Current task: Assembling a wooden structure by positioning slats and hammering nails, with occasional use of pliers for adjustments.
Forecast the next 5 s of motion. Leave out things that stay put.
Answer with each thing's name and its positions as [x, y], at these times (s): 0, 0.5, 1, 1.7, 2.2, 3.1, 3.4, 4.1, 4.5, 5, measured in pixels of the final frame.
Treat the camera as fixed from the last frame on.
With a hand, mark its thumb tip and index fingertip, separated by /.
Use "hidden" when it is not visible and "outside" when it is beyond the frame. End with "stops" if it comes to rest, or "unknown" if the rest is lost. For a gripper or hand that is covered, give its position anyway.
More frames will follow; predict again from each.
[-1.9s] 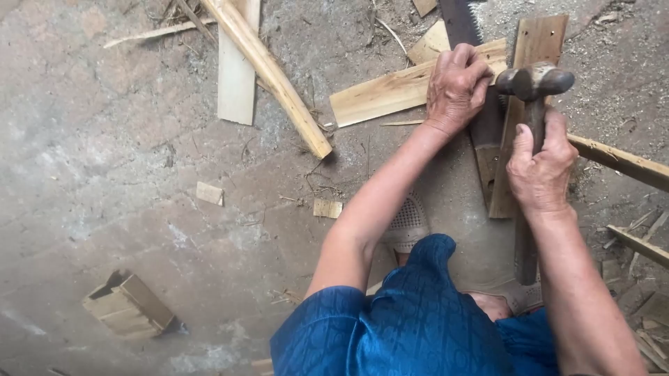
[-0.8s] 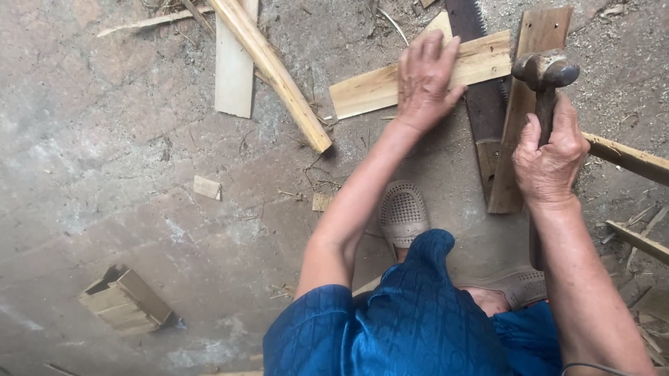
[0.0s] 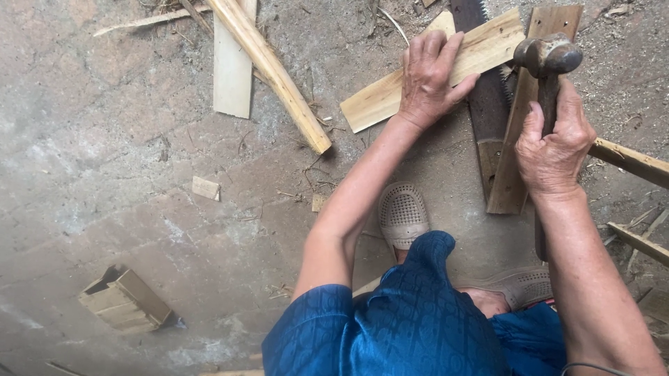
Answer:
ball-peen hammer with wooden handle: [547, 120] [540, 106] [535, 92] [531, 105] [517, 97] [558, 104] [552, 113] [544, 76] [563, 101] [558, 131]
left hand: [475, 70]/[459, 31] [481, 67]/[472, 27] [481, 66]/[472, 24] [481, 65]/[475, 23] [479, 69]/[469, 25] [481, 66]/[474, 22] [480, 68]/[473, 26] [480, 65]/[473, 23] [481, 65]/[475, 23] [472, 73]/[471, 34]
right hand: [541, 110]/[559, 72] [538, 92]/[547, 60] [539, 87]/[538, 63] [533, 104]/[538, 73] [524, 100]/[522, 67] [554, 82]/[561, 52] [550, 94]/[558, 57] [544, 77]/[542, 55] [561, 90]/[571, 41] [554, 119]/[557, 97]

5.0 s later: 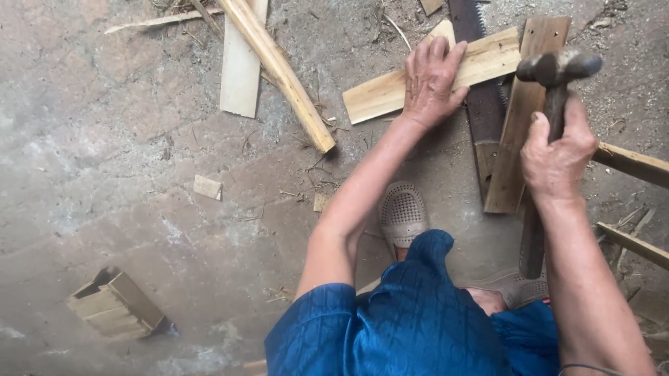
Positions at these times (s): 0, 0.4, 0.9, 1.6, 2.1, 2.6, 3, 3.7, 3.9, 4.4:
ball-peen hammer with wooden handle: [551, 131] [565, 134] [566, 140] [559, 149] [554, 133] [545, 109] [546, 105] [543, 100] [549, 107] [552, 144]
pale flat wooden slat: [433, 76] [439, 92] [482, 55] [481, 55] [426, 72] [437, 65] [437, 72] stops
brown wooden plank with nail holes: [526, 115] [526, 115] [526, 115] [506, 100] [488, 113] stops
left hand: [464, 82]/[463, 45] [469, 101]/[473, 57] [502, 63]/[565, 37] [516, 47]/[529, 42] [453, 80]/[482, 3] [451, 82]/[457, 24] [465, 86]/[455, 40] [457, 90]/[453, 37] [457, 86]/[455, 36] [447, 87]/[455, 34]
right hand: [547, 119]/[548, 98] [559, 121]/[581, 87] [557, 127]/[575, 96] [550, 139]/[571, 105] [549, 114]/[558, 90] [538, 91]/[550, 64] [540, 88]/[554, 57] [538, 79]/[538, 59] [542, 91]/[548, 63] [544, 124]/[545, 117]

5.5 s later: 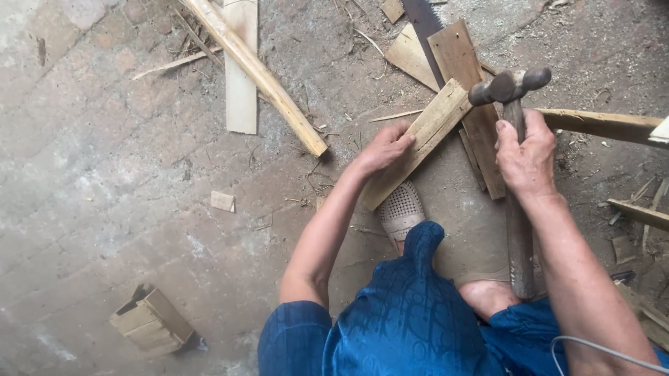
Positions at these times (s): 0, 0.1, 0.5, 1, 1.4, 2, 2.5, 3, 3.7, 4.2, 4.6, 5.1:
ball-peen hammer with wooden handle: [515, 151] [516, 146] [510, 144] [529, 126] [510, 133] [500, 195] [489, 199] [488, 198] [488, 194] [495, 160] [498, 145] [496, 138]
pale flat wooden slat: [417, 144] [412, 135] [412, 131] [411, 129] [411, 128] [412, 127] [415, 129] [414, 127] [406, 126] [420, 116] [417, 114] [413, 115]
left hand: [412, 136]/[417, 139] [427, 140]/[416, 115] [427, 137]/[420, 110] [426, 135]/[418, 106] [425, 135]/[417, 103] [454, 90]/[442, 79] [467, 109]/[447, 87] [464, 102]/[448, 88] [423, 117]/[412, 113] [431, 97]/[435, 113] [419, 108]/[425, 99] [413, 110]/[422, 101]
right hand: [506, 123]/[505, 123] [506, 109]/[503, 107] [496, 111]/[498, 111] [511, 93]/[513, 96] [495, 104]/[496, 105] [483, 172]/[481, 168] [479, 170]/[482, 163] [476, 170]/[480, 163] [478, 171]/[480, 160] [490, 132]/[496, 116] [491, 114]/[497, 93] [491, 111]/[493, 86]

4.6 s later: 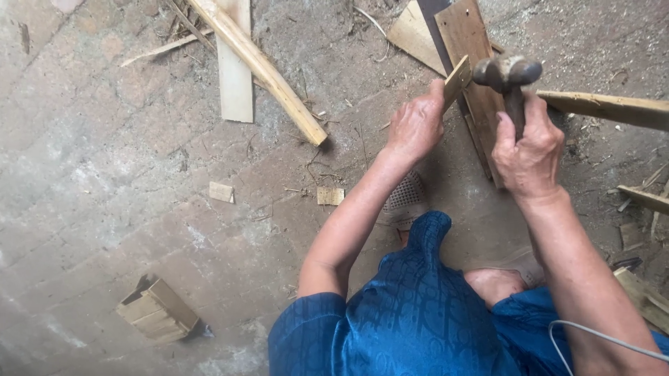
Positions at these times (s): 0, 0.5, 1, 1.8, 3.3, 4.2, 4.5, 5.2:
ball-peen hammer with wooden handle: [518, 136] [516, 128] [509, 136] [482, 180] [475, 145] stops
pale flat wooden slat: [426, 110] [423, 111] [426, 113] [383, 115] [410, 147] [426, 173] [414, 128] [415, 135]
left hand: [429, 103]/[436, 93] [423, 105]/[432, 96] [429, 102]/[436, 93] [367, 88]/[360, 80] [411, 172]/[448, 146] [431, 163]/[430, 149] [431, 120]/[422, 96] [429, 121]/[416, 87]
right hand: [509, 111]/[515, 88] [509, 108]/[511, 81] [500, 117]/[505, 99] [467, 163]/[463, 155] [486, 182]/[480, 161] [627, 185]/[607, 187] [571, 177]/[569, 173] [566, 156]/[563, 158]

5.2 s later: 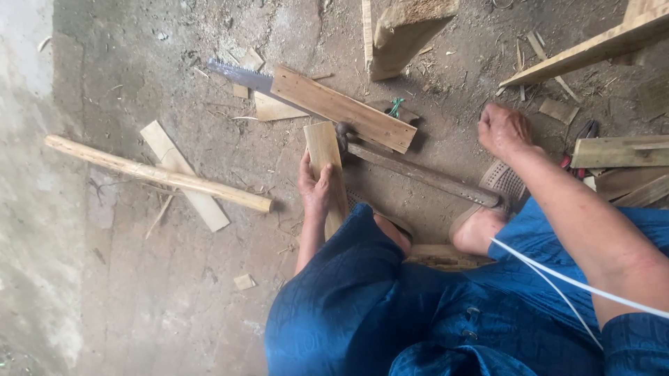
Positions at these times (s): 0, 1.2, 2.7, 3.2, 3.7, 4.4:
pale flat wooden slat: [328, 178] [330, 171] [325, 158] [326, 149] [321, 143] [327, 144]
small metal nail: hidden [472, 81] [375, 127] [352, 115] [339, 103] [342, 103]
left hand: [330, 164]/[309, 147] [330, 162]/[315, 146] [322, 156]/[310, 129] [330, 136]/[324, 115] [333, 126]/[321, 108] [345, 106]/[340, 101]
right hand: [486, 127]/[487, 129] [483, 81]/[480, 77] [382, 122]/[377, 119] [353, 113]/[350, 111] [341, 100]/[338, 102] [344, 101]/[338, 101]

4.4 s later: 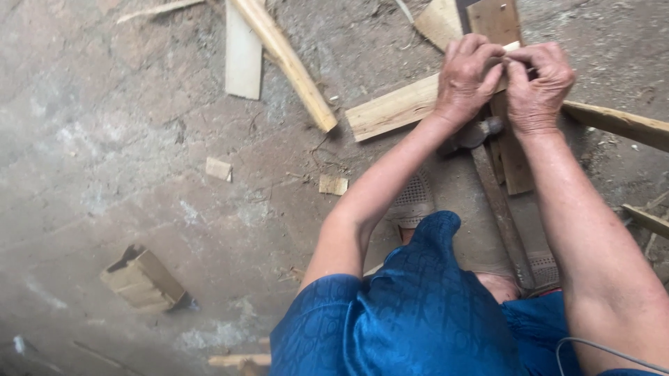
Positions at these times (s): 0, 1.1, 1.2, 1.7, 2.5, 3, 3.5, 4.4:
ball-peen hammer with wooden handle: [493, 193] [493, 193] [493, 193] [516, 205] [530, 142] [555, 126] [548, 126] [542, 126]
pale flat wooden slat: [434, 93] [436, 96] [436, 96] [433, 96] [432, 96] [431, 94] [431, 95] [425, 79]
left hand: [499, 64]/[501, 53] [504, 58]/[504, 61] [504, 58]/[502, 62] [500, 57]/[497, 62] [500, 57]/[496, 61] [500, 54]/[497, 59] [500, 54]/[496, 59] [471, 72]/[462, 30]
right hand: [512, 60]/[508, 56] [486, 204]/[508, 175] [491, 200]/[505, 178] [498, 211]/[511, 197] [515, 135]/[515, 146] [532, 146]/[572, 117] [543, 140]/[561, 90] [536, 144]/[557, 94]

